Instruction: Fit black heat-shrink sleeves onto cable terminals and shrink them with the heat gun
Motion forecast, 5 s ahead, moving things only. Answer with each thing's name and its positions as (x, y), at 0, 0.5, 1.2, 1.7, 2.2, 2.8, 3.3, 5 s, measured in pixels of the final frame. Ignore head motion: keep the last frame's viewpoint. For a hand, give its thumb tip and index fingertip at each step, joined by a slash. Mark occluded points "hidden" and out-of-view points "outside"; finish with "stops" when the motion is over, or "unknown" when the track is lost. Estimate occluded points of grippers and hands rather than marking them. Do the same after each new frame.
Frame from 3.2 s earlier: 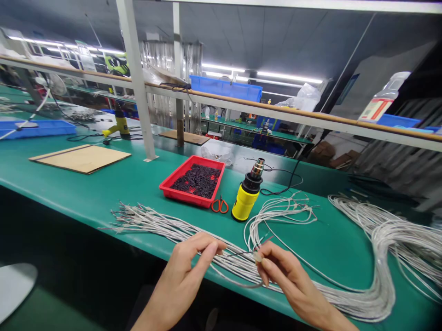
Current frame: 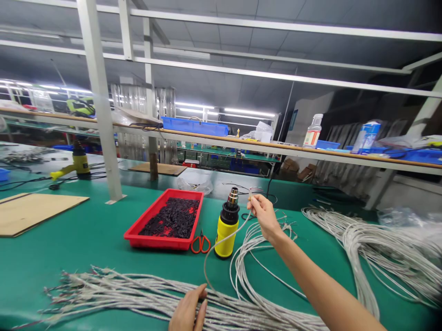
white cable with terminal leads: (249, 214) (247, 214) (253, 214) (260, 212) (261, 214) (266, 215) (260, 275) hidden
left hand: (204, 304)/(206, 287) (204, 304)/(206, 287) (204, 305)/(206, 289) (205, 305)/(207, 290) (205, 307)/(208, 291) (204, 307)/(208, 292) (184, 316)/(195, 307) (117, 294)/(136, 284)
right hand: (250, 196)/(248, 200) (247, 196)/(246, 200) (250, 193)/(248, 199) (252, 195)/(250, 198) (249, 196)/(247, 197) (263, 201)/(262, 202) (254, 281)/(253, 279) unknown

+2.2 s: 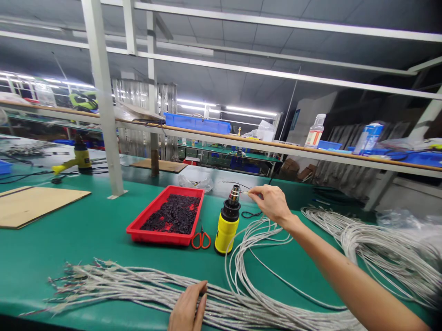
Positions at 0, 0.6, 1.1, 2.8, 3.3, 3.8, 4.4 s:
white cable with terminal leads: (262, 211) (268, 212) (259, 271) hidden hidden hidden hidden
white cable with terminal leads: hidden hidden hidden hidden hidden (157, 269) (127, 306)
left hand: (205, 300)/(208, 285) (205, 300)/(208, 286) (186, 308)/(196, 300) (120, 285)/(139, 277) unknown
right hand: (250, 194)/(248, 195) (265, 199)/(264, 200) (254, 277)/(252, 275) unknown

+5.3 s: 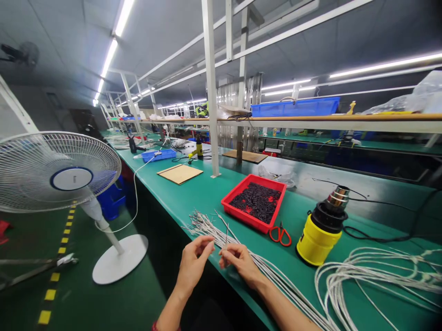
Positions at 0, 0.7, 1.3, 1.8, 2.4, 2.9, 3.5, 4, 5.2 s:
white cable with terminal leads: (226, 245) (223, 248) (224, 247) (224, 250) (234, 245) (228, 246) (237, 251) (244, 235) (243, 235)
left hand: (214, 242)/(216, 240) (224, 248)/(223, 252) (216, 241)/(220, 234) (213, 234)/(214, 218) (241, 252)/(246, 255) (225, 231)/(224, 247) (240, 249)/(236, 263) (241, 202)/(239, 202) (233, 205)/(234, 200)
right hand: (223, 251)/(219, 258) (224, 251)/(223, 257) (226, 245)/(225, 258) (226, 247)/(224, 262) (227, 252)/(225, 261) (228, 248)/(228, 255) (232, 244)/(231, 251) (242, 234)/(238, 241) (241, 234)/(238, 240)

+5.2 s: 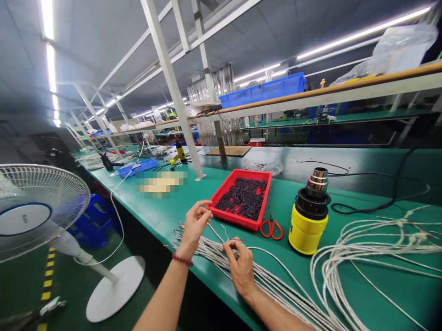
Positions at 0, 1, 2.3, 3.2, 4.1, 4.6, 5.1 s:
white cable with terminal leads: (228, 243) (219, 253) (216, 251) stops
black heat-shrink sleeve: (209, 209) (210, 240) (196, 234) (195, 233) (195, 234) (196, 234) (197, 238)
left hand: (213, 212)/(215, 205) (213, 240)/(213, 242) (197, 234)/(192, 227) (195, 235)/(193, 229) (195, 235)/(193, 230) (197, 236)/(194, 230) (197, 237)/(196, 240)
right hand: (226, 243)/(224, 250) (218, 254)/(218, 263) stops

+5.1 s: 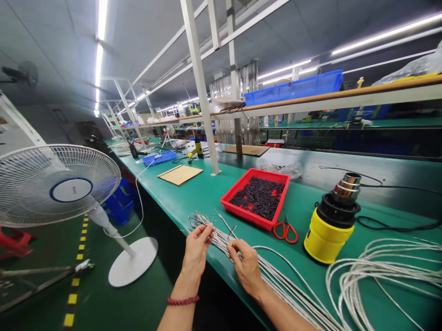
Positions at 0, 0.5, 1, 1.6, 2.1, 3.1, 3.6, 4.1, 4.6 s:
black heat-shrink sleeve: (213, 226) (216, 228) (219, 229) (221, 231) (222, 232) (226, 233) stops
left hand: (213, 225)/(211, 228) (217, 226)/(213, 228) (219, 228)/(215, 227) (220, 229)/(216, 228) (221, 230)/(217, 228) (226, 231)/(221, 234) (227, 233)/(222, 234) stops

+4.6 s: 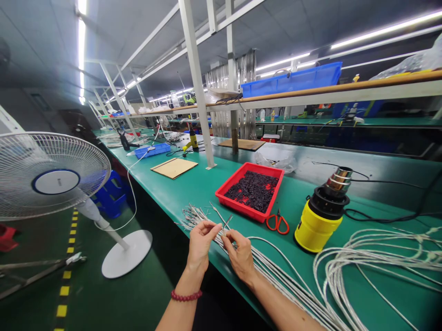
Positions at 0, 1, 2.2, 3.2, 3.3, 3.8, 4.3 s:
white cable with terminal leads: (224, 231) (223, 231) (227, 229) (218, 243) (224, 244) (246, 256) (292, 273)
left hand: (222, 226)/(217, 227) (222, 224)/(216, 228) (226, 230)/(222, 222) (221, 244)/(223, 241) (224, 248)/(226, 245) (246, 261)/(248, 259) (295, 284)/(290, 297)
right hand: (223, 237)/(224, 246) (223, 237)/(224, 246) (227, 233)/(227, 242) (224, 251)/(213, 233) (231, 247)/(221, 229) (249, 260)/(239, 250) (293, 279)/(274, 269)

